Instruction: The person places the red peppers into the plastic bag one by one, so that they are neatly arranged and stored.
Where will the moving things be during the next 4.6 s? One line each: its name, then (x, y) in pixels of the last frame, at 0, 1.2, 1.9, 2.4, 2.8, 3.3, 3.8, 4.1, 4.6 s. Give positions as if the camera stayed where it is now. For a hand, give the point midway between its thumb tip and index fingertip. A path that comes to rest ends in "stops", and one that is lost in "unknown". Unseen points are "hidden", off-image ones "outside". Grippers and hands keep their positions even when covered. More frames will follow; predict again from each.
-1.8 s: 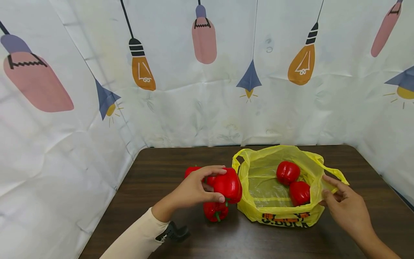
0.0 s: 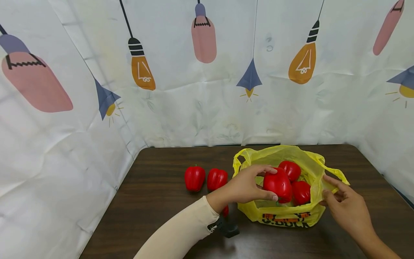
left hand: (273, 187) (276, 190) (278, 192) (277, 187) (260, 177) (242, 172) (219, 167) (209, 166) (195, 166)

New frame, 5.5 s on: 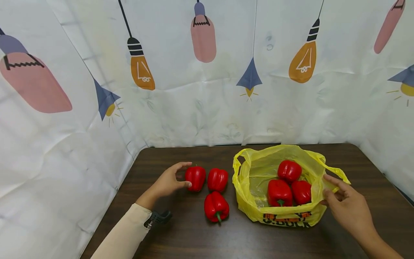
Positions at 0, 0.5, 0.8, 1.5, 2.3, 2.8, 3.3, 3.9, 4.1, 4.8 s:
red bell pepper: (195, 178) (195, 179) (196, 178) (201, 171) (218, 167) (234, 165) (251, 165) (266, 168) (271, 169) (276, 167)
left hand: (185, 175) (187, 179) (188, 179) (192, 172) (209, 169) (225, 166) (243, 167) (261, 170) (265, 171) (272, 168)

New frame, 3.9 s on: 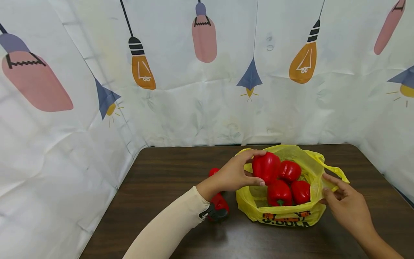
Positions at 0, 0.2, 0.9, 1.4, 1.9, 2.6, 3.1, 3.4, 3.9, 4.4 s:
red bell pepper: (266, 168) (271, 168) (276, 166) (273, 166) (273, 165) (273, 166) (272, 168) stops
left hand: (261, 170) (265, 170) (272, 167) (270, 167) (271, 166) (271, 166) (270, 164) (271, 163) (263, 166) (240, 169)

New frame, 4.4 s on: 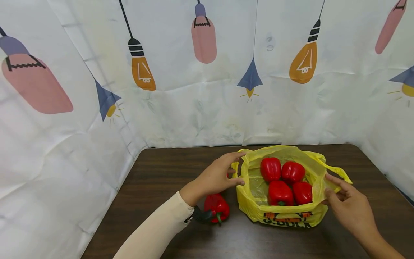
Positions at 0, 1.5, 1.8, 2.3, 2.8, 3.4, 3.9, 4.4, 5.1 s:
red bell pepper: (217, 208) (217, 208) (217, 208) (217, 208) (221, 209) (237, 197) (256, 188) (264, 185) (261, 185)
left hand: (240, 170) (207, 200) (208, 206) (210, 210) (212, 212) (226, 200) (247, 191) (257, 189) (256, 189)

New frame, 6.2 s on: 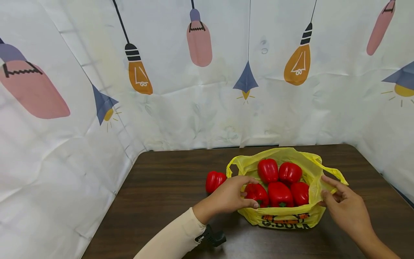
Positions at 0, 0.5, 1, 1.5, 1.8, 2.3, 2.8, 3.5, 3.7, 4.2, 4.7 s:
red bell pepper: (215, 181) (215, 181) (215, 181) (215, 181) (215, 181) (215, 181) (215, 182) (215, 169) (220, 165) (241, 166) (258, 168)
left hand: (254, 197) (245, 187) (229, 179) (210, 176) (206, 178) (207, 182) (210, 184) (209, 171) (213, 168) (237, 168) (254, 170)

